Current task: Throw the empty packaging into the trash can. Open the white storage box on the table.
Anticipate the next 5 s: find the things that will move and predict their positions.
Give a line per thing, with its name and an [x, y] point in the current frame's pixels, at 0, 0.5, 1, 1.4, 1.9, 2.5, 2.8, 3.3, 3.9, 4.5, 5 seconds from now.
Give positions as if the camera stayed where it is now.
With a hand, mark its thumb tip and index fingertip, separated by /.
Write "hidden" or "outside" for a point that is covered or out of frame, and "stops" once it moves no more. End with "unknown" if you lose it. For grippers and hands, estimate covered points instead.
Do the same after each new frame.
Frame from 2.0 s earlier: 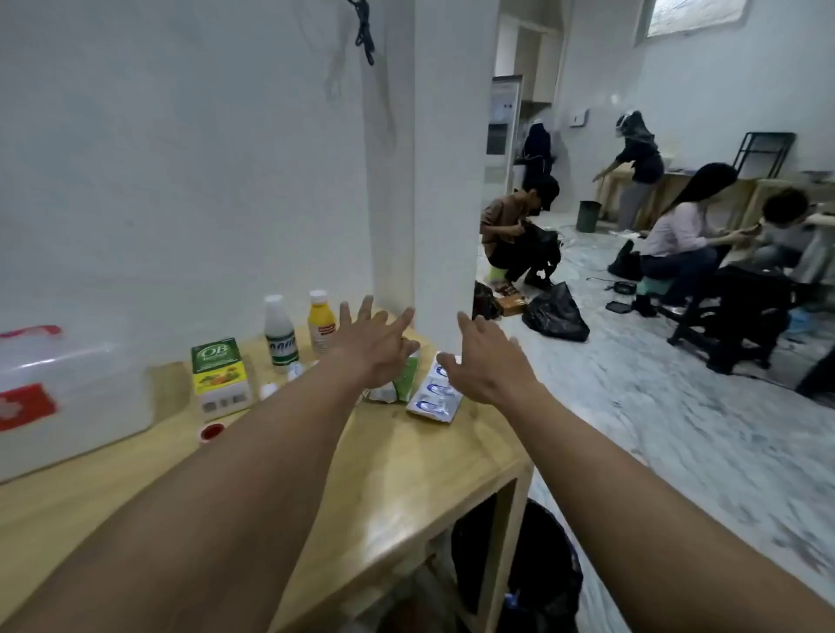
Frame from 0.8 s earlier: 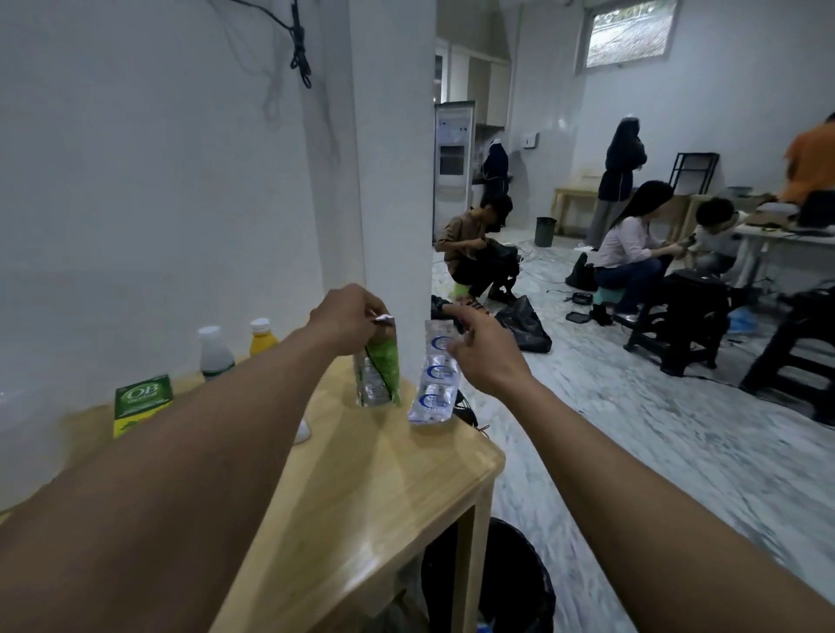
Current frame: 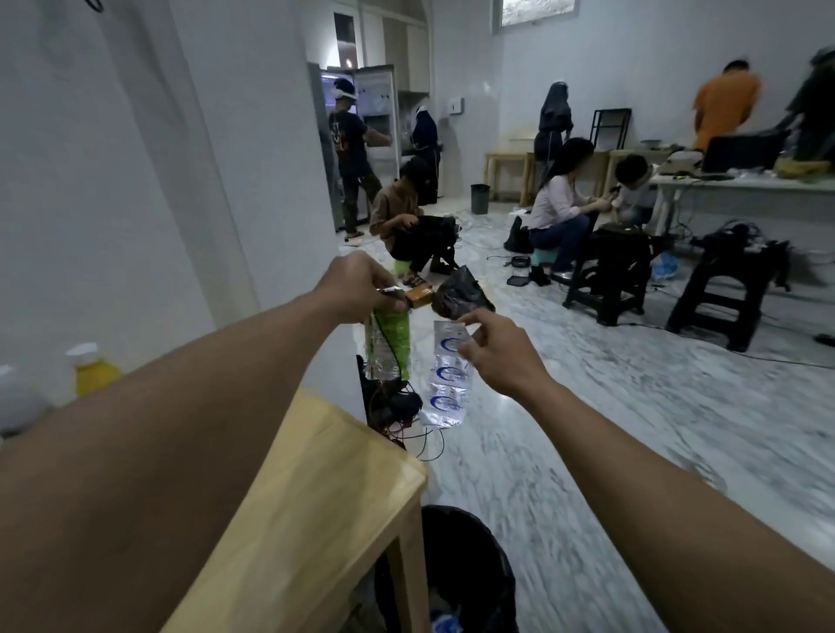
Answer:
green and silver foil packet: [388, 339] [414, 396] [420, 432] [441, 459] [439, 592] hidden hidden hidden hidden hidden hidden
silver and blue blister strip: [449, 373] [465, 450] [460, 517] hidden hidden hidden hidden hidden hidden hidden hidden
left hand: [405, 306]/[397, 292] [430, 373]/[424, 362] [433, 411]/[435, 403] [431, 436]/[436, 417] [422, 366]/[409, 339] [30, 335]/[28, 291] outside outside outside outside outside
right hand: [462, 340]/[457, 325] [476, 425]/[473, 425] [466, 490]/[465, 491] [484, 457]/[475, 451] [451, 367]/[458, 346] [144, 306]/[172, 252] outside outside outside outside outside

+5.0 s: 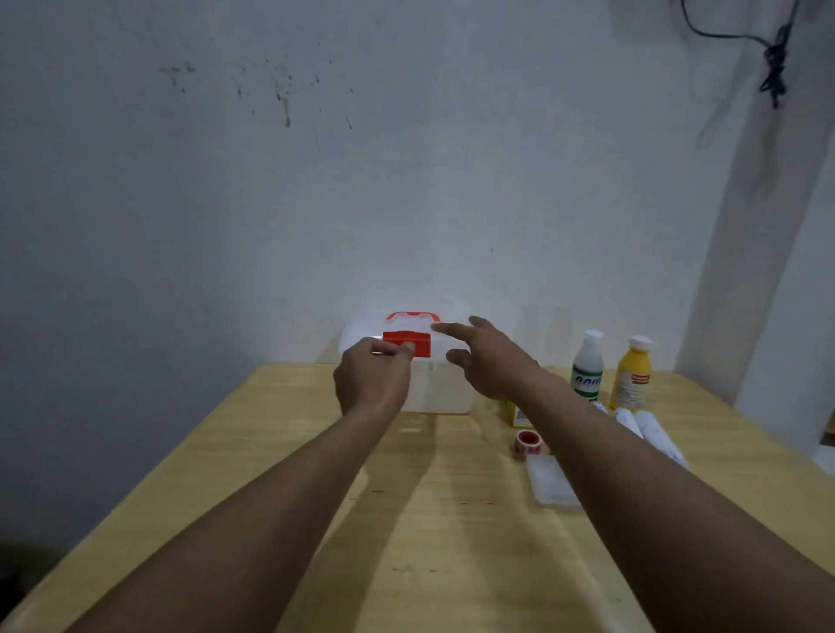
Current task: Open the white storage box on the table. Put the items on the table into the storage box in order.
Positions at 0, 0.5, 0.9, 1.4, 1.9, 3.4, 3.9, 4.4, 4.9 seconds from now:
green and yellow medicine carton: [517, 415] [517, 415] [517, 415] [517, 415] [517, 415] [521, 383] [490, 299] [462, 339] [439, 357]
left hand: [405, 338]/[397, 348] [395, 333]/[353, 340] [393, 313]/[332, 323] [343, 279]/[334, 270] [354, 298]/[341, 258] [416, 353]/[398, 327] [396, 347]/[386, 327] [387, 348]/[385, 333] [387, 350]/[388, 335]
right hand: [451, 349]/[433, 318] [453, 347]/[476, 315] [454, 332]/[476, 315] [468, 295]/[484, 269] [464, 316]/[483, 278] [510, 395]/[524, 378] [503, 305]/[506, 283] [473, 320]/[470, 307] [439, 354]/[438, 338]

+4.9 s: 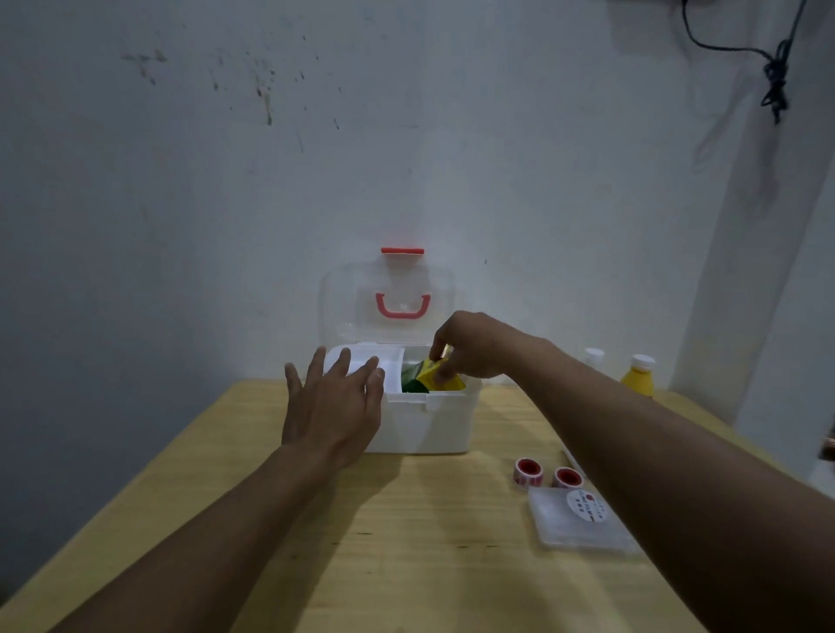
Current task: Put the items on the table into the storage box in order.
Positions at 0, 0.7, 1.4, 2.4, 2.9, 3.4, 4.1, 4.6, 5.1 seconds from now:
green and yellow medicine carton: [432, 378] [416, 385] stops
flat clear plastic case: [582, 519] [582, 519] [582, 519] [582, 519] [582, 519] [559, 521] [548, 486] [463, 356] [442, 372]
left hand: [375, 371]/[376, 353] [376, 370]/[376, 350] [374, 368]/[374, 352] [407, 378]/[404, 350] [442, 404]/[424, 366] [444, 410]/[424, 367] [424, 392]/[408, 357] [382, 377]/[380, 352] [369, 367]/[375, 345]
right hand: [432, 373]/[430, 356] [397, 340]/[407, 325] [381, 325]/[396, 322] [421, 316]/[432, 325] [499, 402]/[509, 389] [598, 565]/[585, 541] [575, 527]/[562, 462] [481, 371]/[491, 338] [442, 379]/[453, 358]

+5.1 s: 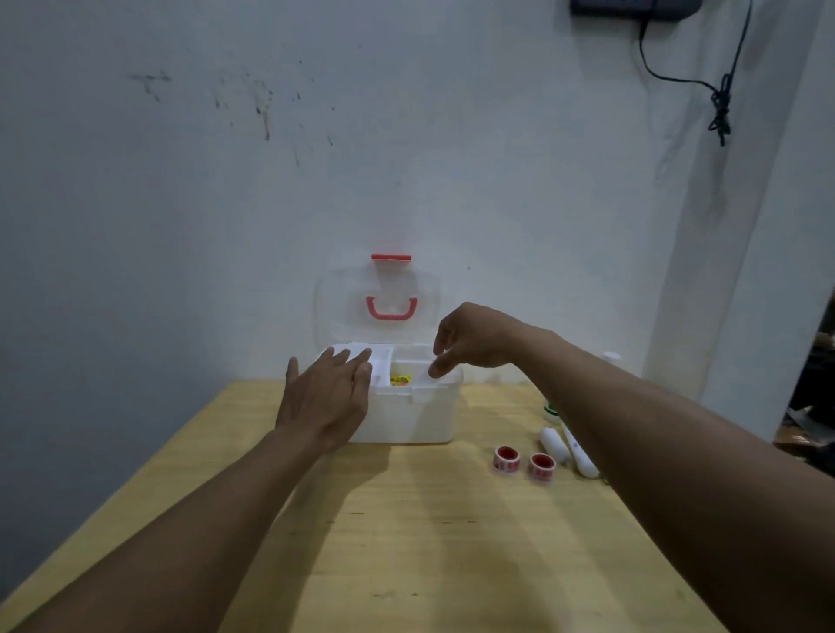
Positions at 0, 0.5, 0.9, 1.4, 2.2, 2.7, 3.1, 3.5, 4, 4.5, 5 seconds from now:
red and white tape roll: [506, 459] [506, 459] [506, 459] [506, 459] [506, 459] [506, 459] [506, 459] [506, 459] [506, 459] [510, 460] [477, 383]
red and white tape roll: [541, 466] [541, 466] [541, 466] [541, 466] [541, 466] [541, 466] [541, 466] [541, 466] [541, 466] [550, 468] [534, 395]
left hand: [361, 363]/[366, 344] [359, 363]/[368, 350] [349, 363]/[350, 348] [348, 362]/[353, 350] [348, 363]/[355, 353] [347, 363]/[355, 355] [358, 359]/[362, 348] [454, 382]/[446, 347] [524, 459]/[517, 425] [519, 457]/[512, 447] [489, 381]/[478, 369]
right hand: [428, 374]/[439, 355] [416, 373]/[419, 363] [383, 337]/[402, 328] [364, 332]/[378, 332] [361, 331]/[374, 335] [364, 322]/[382, 333] [382, 314]/[405, 348] [472, 338]/[487, 346] [538, 458]/[538, 426] [542, 465]/[552, 455] [524, 395]/[526, 394]

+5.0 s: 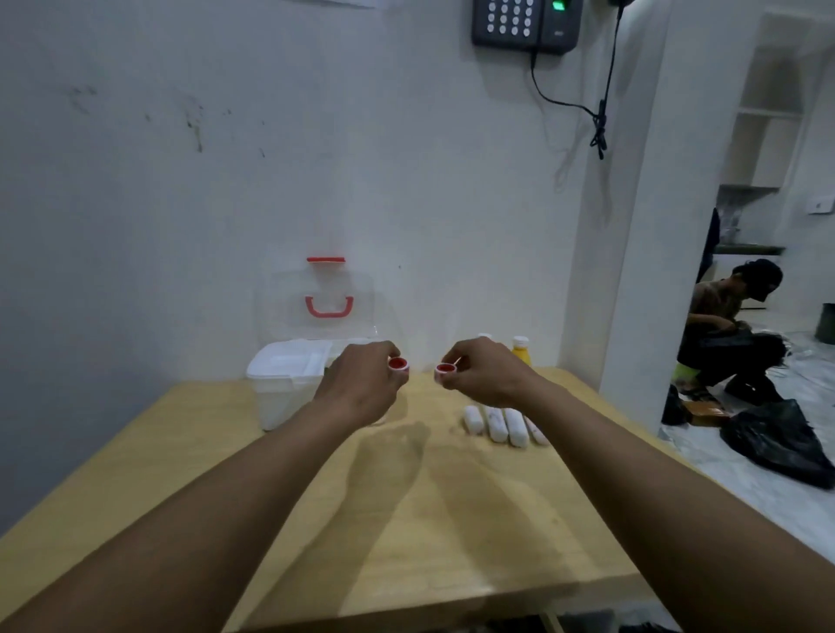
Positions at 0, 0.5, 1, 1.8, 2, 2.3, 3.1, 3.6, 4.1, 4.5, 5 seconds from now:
red and white tape roll: [398, 367] [310, 325] [285, 342] [280, 356] stops
red and white tape roll: [445, 373] [363, 325] [320, 331] [298, 347] stops
left hand: [407, 364]/[399, 355] [315, 323]/[311, 321] [293, 342]/[286, 331] [283, 352]/[279, 343] [281, 352]/[278, 344] [278, 350]/[277, 348] [302, 323]/[301, 297] [431, 352]/[424, 321] [469, 410]/[470, 396] [472, 403]/[468, 411] [464, 406]/[447, 412]
right hand: [438, 374]/[442, 374] [352, 324]/[360, 326] [308, 333]/[319, 327] [290, 347]/[296, 340] [287, 350]/[297, 337] [291, 348]/[296, 342] [354, 334]/[346, 322] [461, 351]/[461, 332] [496, 404]/[499, 396] [497, 406]/[489, 402] [482, 406]/[488, 402]

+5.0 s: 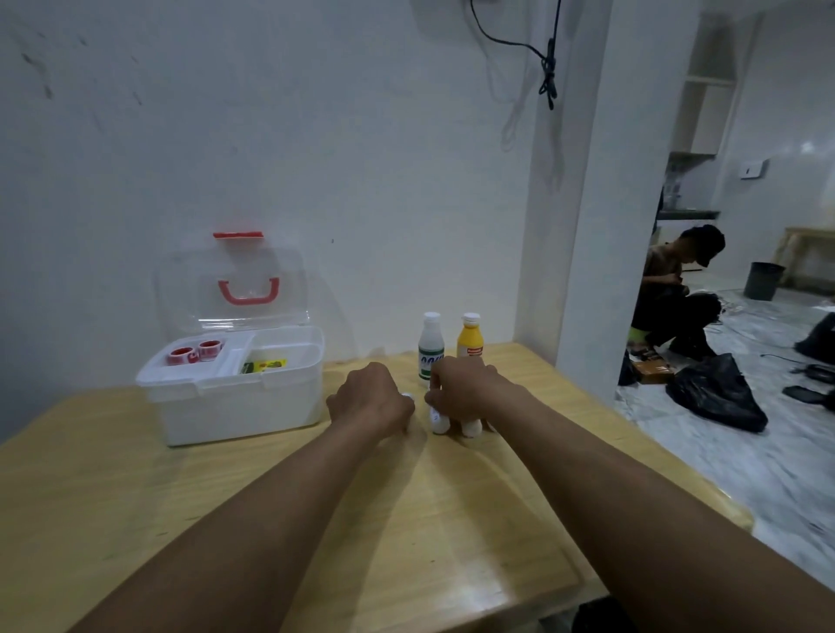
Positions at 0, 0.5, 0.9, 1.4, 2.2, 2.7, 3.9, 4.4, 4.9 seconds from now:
short white bandage roll: [407, 403] [381, 354] [293, 307] [170, 328] hidden hidden [180, 372] stops
long white bandage roll: [438, 409] [425, 376] [355, 317] [257, 315] [231, 357] [222, 358] [230, 359] stops
left hand: [410, 396]/[391, 403] [383, 351]/[372, 356] [296, 301]/[289, 299] [175, 325]/[166, 323] [168, 366]/[186, 359] [171, 353]/[185, 354] [435, 321]/[427, 291] [435, 323]/[434, 305] [439, 318]/[433, 310]
right hand: [429, 394]/[437, 388] [420, 366]/[431, 373] [360, 312]/[359, 324] [253, 310]/[260, 310] [223, 333]/[234, 339] [238, 340]/[239, 344] [472, 321]/[470, 293] [471, 322]/[467, 308] [467, 320]/[461, 308]

